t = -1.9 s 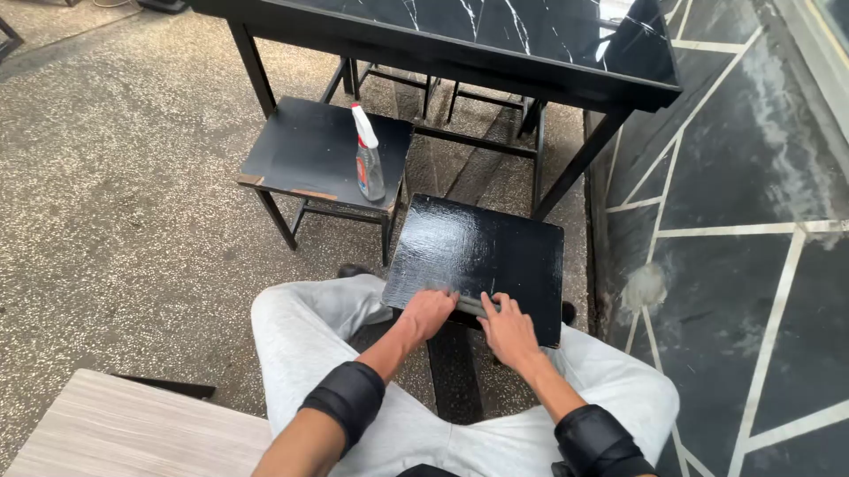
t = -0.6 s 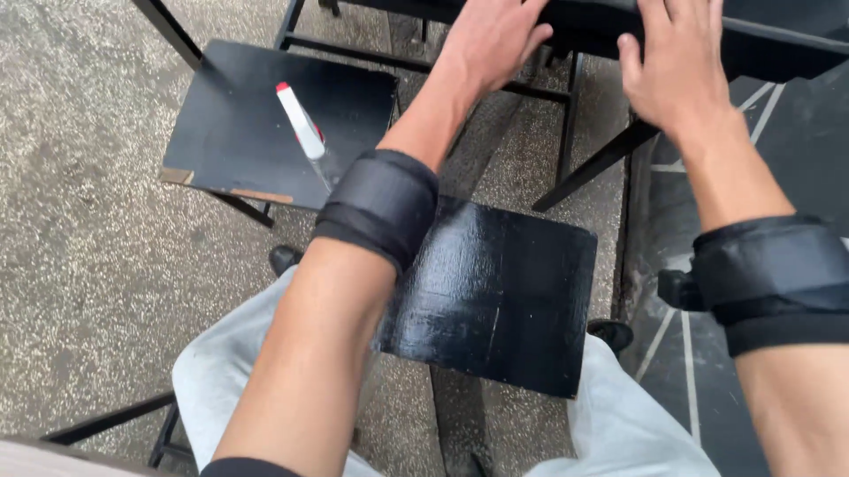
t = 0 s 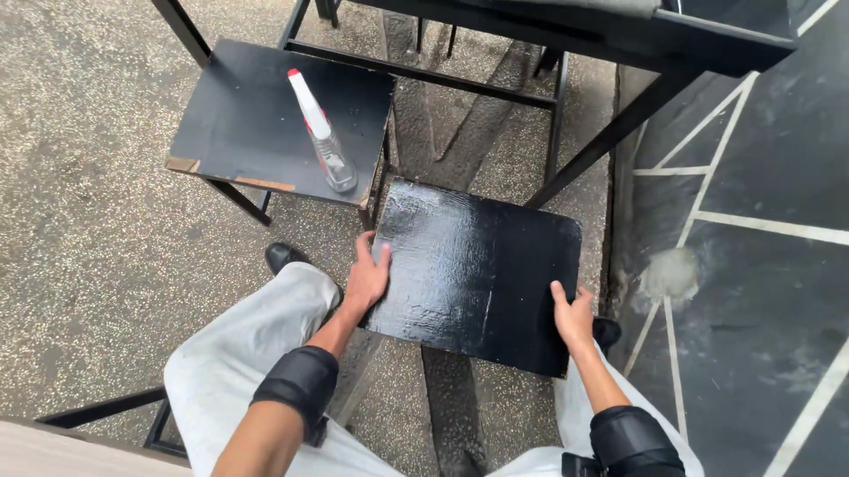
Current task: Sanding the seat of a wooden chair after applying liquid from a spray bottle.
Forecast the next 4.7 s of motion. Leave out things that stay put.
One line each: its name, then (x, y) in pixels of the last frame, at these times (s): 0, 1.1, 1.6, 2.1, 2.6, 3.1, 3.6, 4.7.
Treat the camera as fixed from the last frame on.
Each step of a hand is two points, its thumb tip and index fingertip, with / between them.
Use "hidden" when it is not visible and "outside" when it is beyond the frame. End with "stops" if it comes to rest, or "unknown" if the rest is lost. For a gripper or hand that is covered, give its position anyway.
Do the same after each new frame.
glossy black stool: (475, 276) (506, 186) (507, 183) (493, 177) stops
chipped matte black stool: (285, 122) (285, 122) (285, 122) (285, 122) (285, 122) (292, 128) (289, 137) (279, 162)
spray bottle with white and red trigger: (325, 138) (325, 138) (325, 138) (325, 138) (390, 123) (466, 2) hidden hidden
left hand: (384, 247)/(368, 239) (406, 153)/(405, 180) (409, 147)/(402, 159) (395, 212)/(398, 210) (293, 191)/(298, 188) (282, 172)/(289, 189) (281, 173)/(283, 190) (173, 159)/(191, 181)
right hand: (551, 285)/(575, 283) (582, 194)/(587, 212) (580, 189)/(595, 208) (395, 183)/(422, 146) (368, 152)/(388, 139) outside (420, 47)/(423, 43) (344, 181)/(363, 196)

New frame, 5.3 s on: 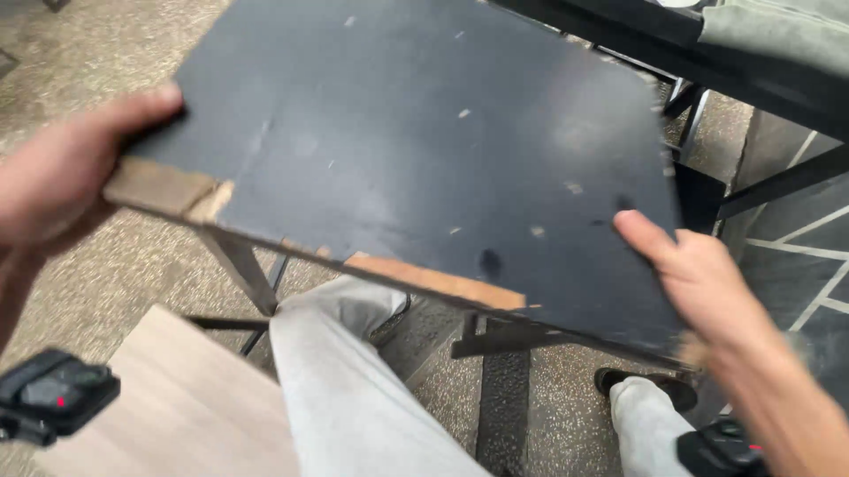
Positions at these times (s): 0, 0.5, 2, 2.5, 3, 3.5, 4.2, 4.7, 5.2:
chipped matte black stool: (418, 159) (726, 295) (536, 372) (535, 366) (531, 366) (533, 370) (524, 370) (535, 364) (555, 352)
spray bottle with white and red trigger: hidden hidden hidden hidden hidden hidden outside outside (672, 181)
left hand: (165, 97)/(206, 122) (465, 233)/(455, 255) (455, 322)/(448, 335) (445, 301)/(446, 311) (440, 286)/(428, 307) (445, 291)/(430, 313) (436, 293)/(423, 316) (438, 293)/(429, 318) (440, 283)/(434, 310)
right hand: (626, 220)/(607, 250) outside (637, 416)/(608, 414) (639, 399)/(629, 430) (636, 394)/(625, 415) (634, 394)/(629, 421) (631, 390)/(631, 419) (694, 162)/(762, 134) unknown

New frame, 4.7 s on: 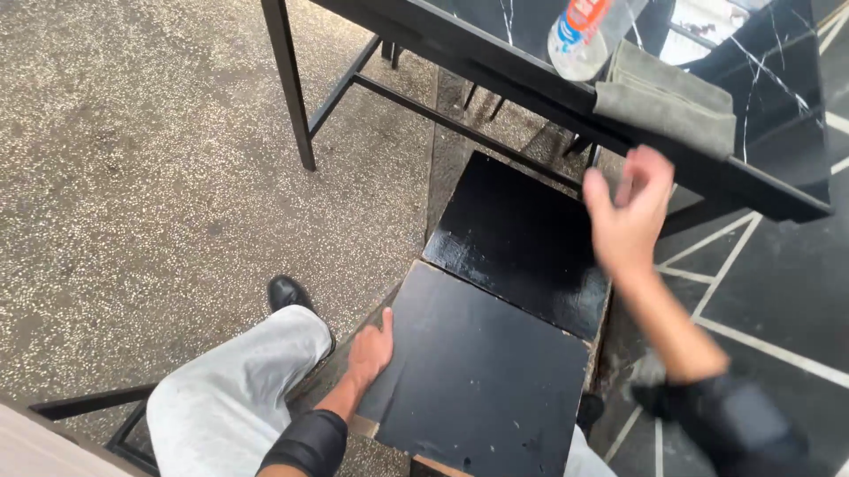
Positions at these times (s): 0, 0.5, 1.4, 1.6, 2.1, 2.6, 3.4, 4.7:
chipped matte black stool: (480, 374) (491, 354) stops
spray bottle with white and red trigger: (581, 32) (580, 188) (578, 465) (565, 472) outside outside outside outside
left hand: (387, 310)/(378, 338) (389, 298)/(383, 328) (419, 340)/(413, 320) (410, 368)/(411, 345) (400, 375)/(406, 354) (400, 387)/(402, 360) (374, 398)/(376, 371) (311, 399)/(312, 367)

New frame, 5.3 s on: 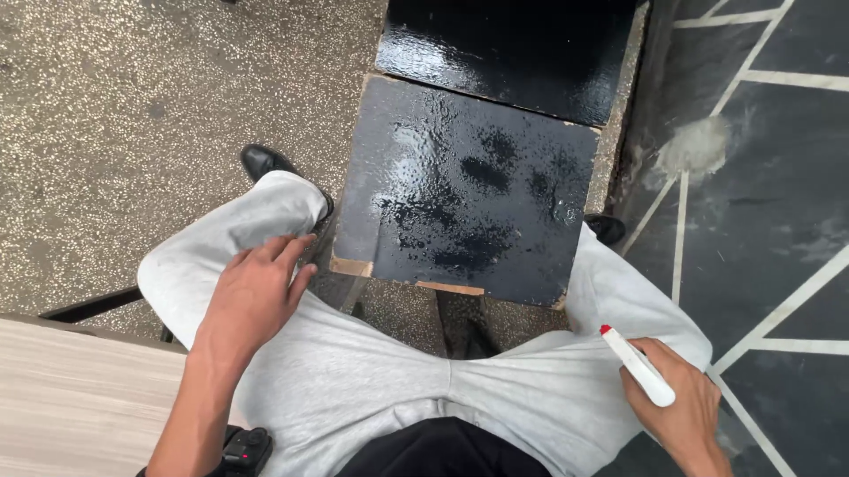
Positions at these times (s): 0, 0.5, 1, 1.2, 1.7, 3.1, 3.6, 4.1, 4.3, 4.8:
spray bottle with white and red trigger: (643, 371) (640, 376) (650, 352) (627, 340) (474, 340) (640, 362) (660, 394) (632, 401) (610, 401) (531, 361)
left hand: (310, 268)/(307, 237) (307, 276)/(304, 246) (292, 285)/(291, 255) (279, 287)/(276, 257) (230, 309)/(225, 276) (268, 290)/(280, 268) (289, 288)/(297, 265) (297, 284)/(306, 261) (294, 283)/(303, 262) (265, 295)/(273, 271)
right hand: (623, 372)/(625, 346) (620, 376)/(619, 350) (621, 346)/(626, 314) (601, 336)/(604, 307) (462, 343)/(445, 317) (604, 356)/(611, 325) (635, 387)/(639, 356) (607, 396)/(609, 366) (583, 390)/(584, 364) (513, 354)/(513, 325)

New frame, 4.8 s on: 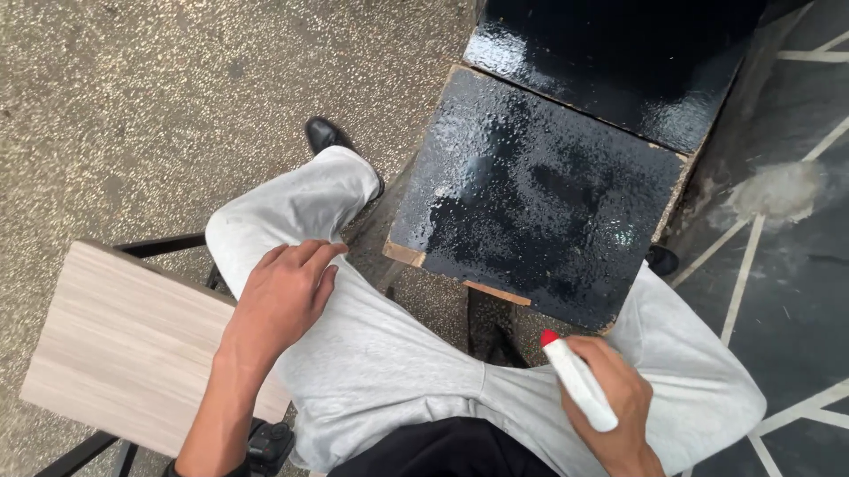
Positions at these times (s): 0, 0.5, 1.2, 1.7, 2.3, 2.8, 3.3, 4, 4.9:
spray bottle with white and red trigger: (584, 384) (729, 401) (642, 373) (588, 343) (511, 348) (608, 387) (663, 406) (679, 269) hidden
left hand: (331, 271)/(341, 248) (341, 270)/(350, 248) (325, 274)/(335, 254) (293, 277)/(302, 255) (266, 281)/(273, 261) (282, 275)/(289, 254) (320, 264)/(331, 244) (290, 270)/(301, 246) (275, 285)/(284, 257)
right hand: (564, 373)/(570, 344) (691, 379)/(708, 364) (610, 364)/(621, 340) (559, 331)/(569, 311) (488, 340)/(482, 320) (582, 377)/(582, 358) (640, 403)/(652, 378) (637, 255)/(660, 237) unknown

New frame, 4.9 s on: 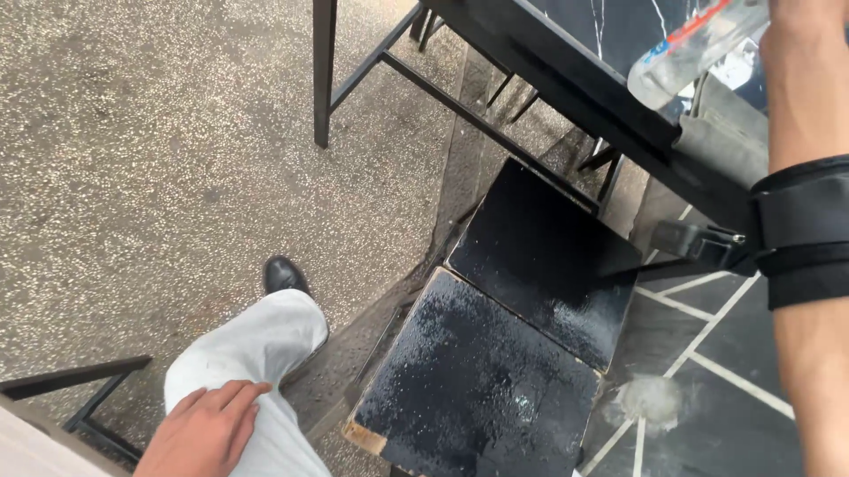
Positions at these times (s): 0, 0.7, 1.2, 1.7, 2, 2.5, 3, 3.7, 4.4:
folded gray-green sanding cloth: (726, 133) (726, 133) (739, 142) (744, 171) (754, 170) (789, 186) (725, 332) outside (555, 397)
left hand: (252, 413)/(267, 380) (259, 408)/(279, 375) (320, 390)/(336, 358) (491, 351)/(502, 327) (629, 239)/(693, 167) (660, 211)/(722, 171) (629, 304)/(644, 287) (500, 452)/(511, 442) (491, 389)/(506, 383)

